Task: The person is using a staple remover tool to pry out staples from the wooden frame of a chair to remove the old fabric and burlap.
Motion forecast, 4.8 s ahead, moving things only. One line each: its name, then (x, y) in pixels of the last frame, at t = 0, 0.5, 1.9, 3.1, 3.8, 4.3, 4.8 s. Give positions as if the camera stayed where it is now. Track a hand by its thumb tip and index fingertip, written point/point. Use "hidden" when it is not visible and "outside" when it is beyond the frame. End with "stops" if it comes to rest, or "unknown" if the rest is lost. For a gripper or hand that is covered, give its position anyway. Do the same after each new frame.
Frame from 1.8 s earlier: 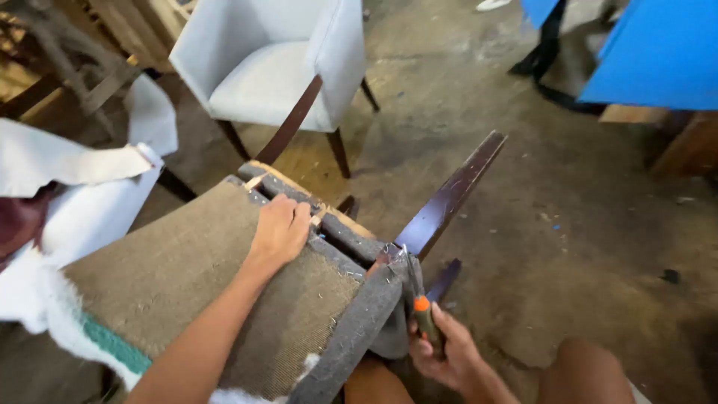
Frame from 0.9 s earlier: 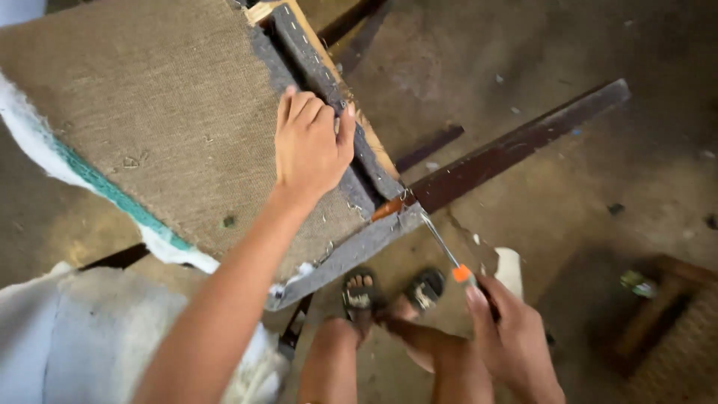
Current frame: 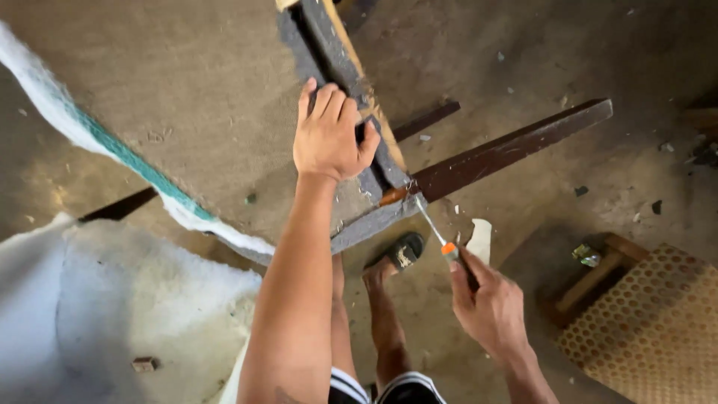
staple remover with orange and grey handle: (450, 250) (456, 250) (450, 248) (445, 238) (431, 233) (480, 266) (454, 251)
stripped wooden chair with burlap back: (258, 101) (256, 97) (272, 76) (286, 82) stops
right hand: (456, 268)/(457, 247) (462, 267)/(463, 241) (449, 261)/(455, 240) (452, 249)/(446, 238) (438, 229)/(428, 244) (493, 275)/(486, 278) (458, 264)/(455, 247)

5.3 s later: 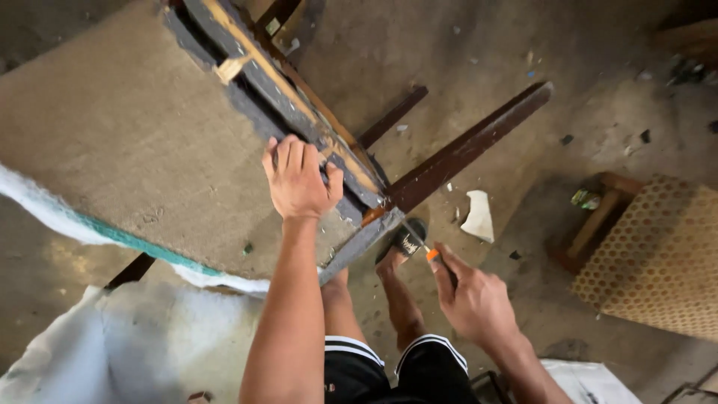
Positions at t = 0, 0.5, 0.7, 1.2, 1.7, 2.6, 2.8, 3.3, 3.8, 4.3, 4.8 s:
staple remover with orange and grey handle: (433, 256) (426, 252) (417, 255) (430, 249) (435, 257) (437, 251) (434, 244) (424, 257) (434, 256) (427, 250) (433, 243)
stripped wooden chair with burlap back: (247, 151) (235, 146) (236, 142) (255, 142) (270, 138) (247, 144) (250, 142) (251, 137) (259, 142) (269, 139) (267, 144)
right hand: (436, 267)/(437, 245) (430, 267)/(430, 241) (417, 267)/(421, 247) (433, 259)/(431, 237) (450, 266)/(445, 253) (443, 273)/(442, 239) (444, 266)/(442, 234) (423, 270)/(427, 250) (436, 271)/(437, 247) (429, 260)/(429, 241) (435, 249)/(432, 236)

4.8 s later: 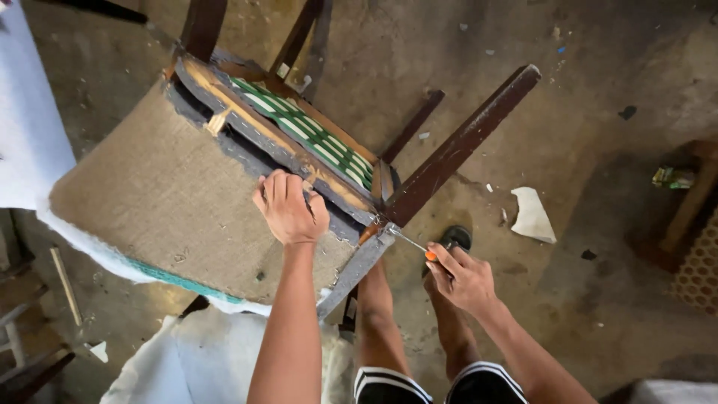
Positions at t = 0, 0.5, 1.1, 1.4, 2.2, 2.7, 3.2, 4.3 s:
staple remover with orange and grey handle: (431, 255) (426, 257) (421, 248) (458, 299) (463, 262) (413, 240) (413, 242) (439, 288)
stripped wooden chair with burlap back: (258, 182) (255, 183) (255, 183) (252, 187) (263, 192) (257, 187) (256, 188) (245, 195)
left hand: (310, 193)/(301, 194) (309, 192)/(301, 192) (312, 192)/(301, 192) (312, 187)/(302, 189) (413, 263)/(405, 267) (379, 272)/(383, 277) (384, 251)/(378, 247) (393, 253)/(390, 261)
right hand: (435, 261)/(428, 247) (429, 259)/(422, 256) (418, 256)/(428, 259) (450, 310)/(471, 305) (446, 269)/(456, 291) (390, 247)/(396, 261) (408, 257)/(415, 259) (446, 311)/(444, 281)

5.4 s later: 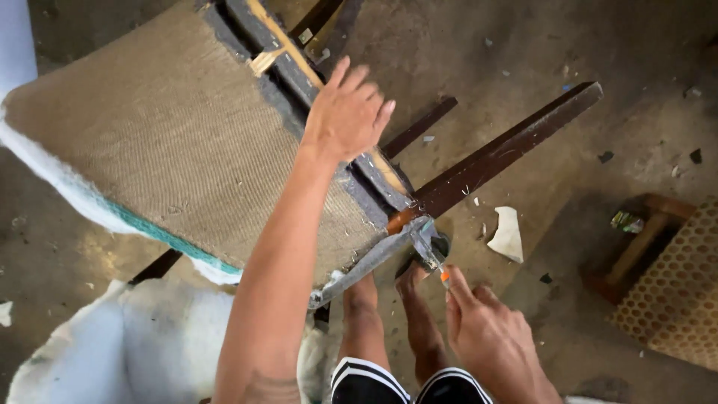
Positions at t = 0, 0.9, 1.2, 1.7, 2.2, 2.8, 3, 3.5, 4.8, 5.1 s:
staple remover with orange and grey handle: (444, 275) (445, 276) (445, 268) (440, 275) (448, 272) (446, 252) (444, 252) (443, 270) (438, 253) (439, 270)
stripped wooden chair with burlap back: (267, 140) (287, 139) (287, 142) (287, 139) (292, 143) (295, 142) (293, 140) (288, 135) stops
left hand: (396, 104)/(372, 109) (376, 104)/(354, 132) (379, 106)/(354, 135) (376, 104)/(354, 130) (371, 106)/(348, 131) (376, 112)/(351, 123) (373, 112)/(350, 124) (373, 108)/(354, 119) (372, 106)/(346, 127) (371, 108)/(349, 121)
right hand: (449, 300)/(449, 266) (447, 294)/(446, 267) (449, 278)/(448, 257) (444, 290)/(442, 267) (450, 282)/(448, 263) (451, 258)/(443, 244) (447, 260)/(443, 246) (452, 270)/(441, 288) (435, 257)/(442, 247) (438, 277)/(441, 283)

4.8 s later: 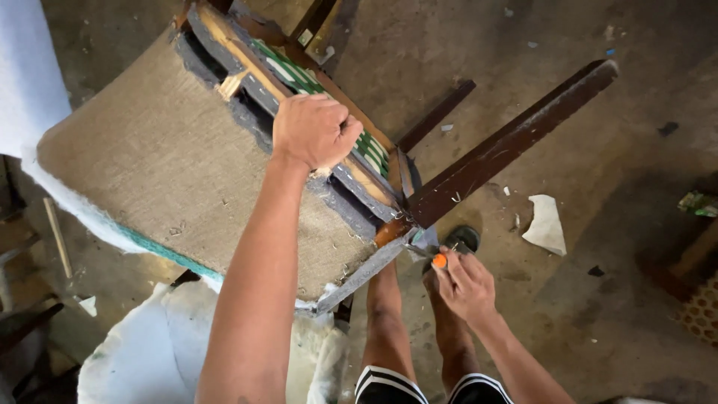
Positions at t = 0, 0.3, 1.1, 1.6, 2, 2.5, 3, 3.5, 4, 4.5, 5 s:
staple remover with orange and grey handle: (440, 260) (438, 281) (445, 280) (446, 285) (431, 286) (440, 280) (440, 287) (436, 285) (450, 277) (437, 286) (427, 292)
stripped wooden chair with burlap back: (269, 157) (270, 156) (263, 156) (263, 155) (255, 155) (251, 153) (278, 147) (272, 132) (280, 147) (278, 139) (267, 127)
left hand: (354, 115)/(330, 140) (352, 117)/(333, 132) (358, 111)/(332, 133) (358, 111)/(334, 137) (366, 114)/(339, 140) (353, 118)/(342, 133) (358, 117)/(346, 138) (362, 109)/(348, 133) (352, 121)/(337, 142) (357, 113)/(342, 136) (353, 109)/(339, 132)
right hand: (438, 264)/(444, 254) (435, 288)/(440, 294) (453, 293)/(429, 283) (450, 293)/(433, 273) (441, 288)/(425, 284) (444, 288)/(441, 271) (452, 277)/(425, 284) (450, 273)/(418, 284) (456, 280)/(451, 303) (444, 299)/(441, 280) (426, 301)/(431, 287)

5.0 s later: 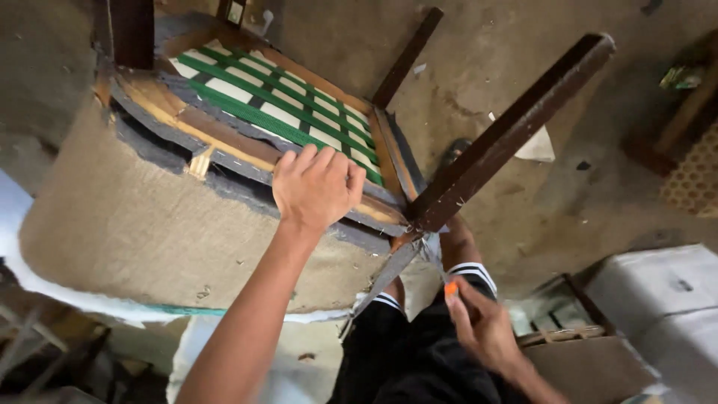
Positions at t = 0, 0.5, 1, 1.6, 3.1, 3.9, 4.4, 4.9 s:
staple remover with orange and grey handle: (451, 288) (457, 283) (464, 255) (477, 261) (466, 255) (461, 255) (430, 244) (450, 261)
stripped wooden chair with burlap back: (264, 208) (280, 216) (288, 210) (276, 216) (261, 219) (264, 229) (259, 217) (256, 227)
left hand: (341, 158)/(334, 184) (346, 168)/(339, 181) (341, 164)/(333, 176) (338, 158)/(331, 183) (342, 165)/(331, 169) (414, 285)/(389, 275) (418, 288)/(416, 277) (414, 304)/(416, 289)
right hand: (452, 300)/(452, 280) (460, 294)/(458, 273) (465, 265)/(461, 247) (483, 270)/(477, 253) (471, 255)/(456, 263) (450, 256)/(440, 267) (405, 257)/(439, 264) (433, 254)/(442, 277)

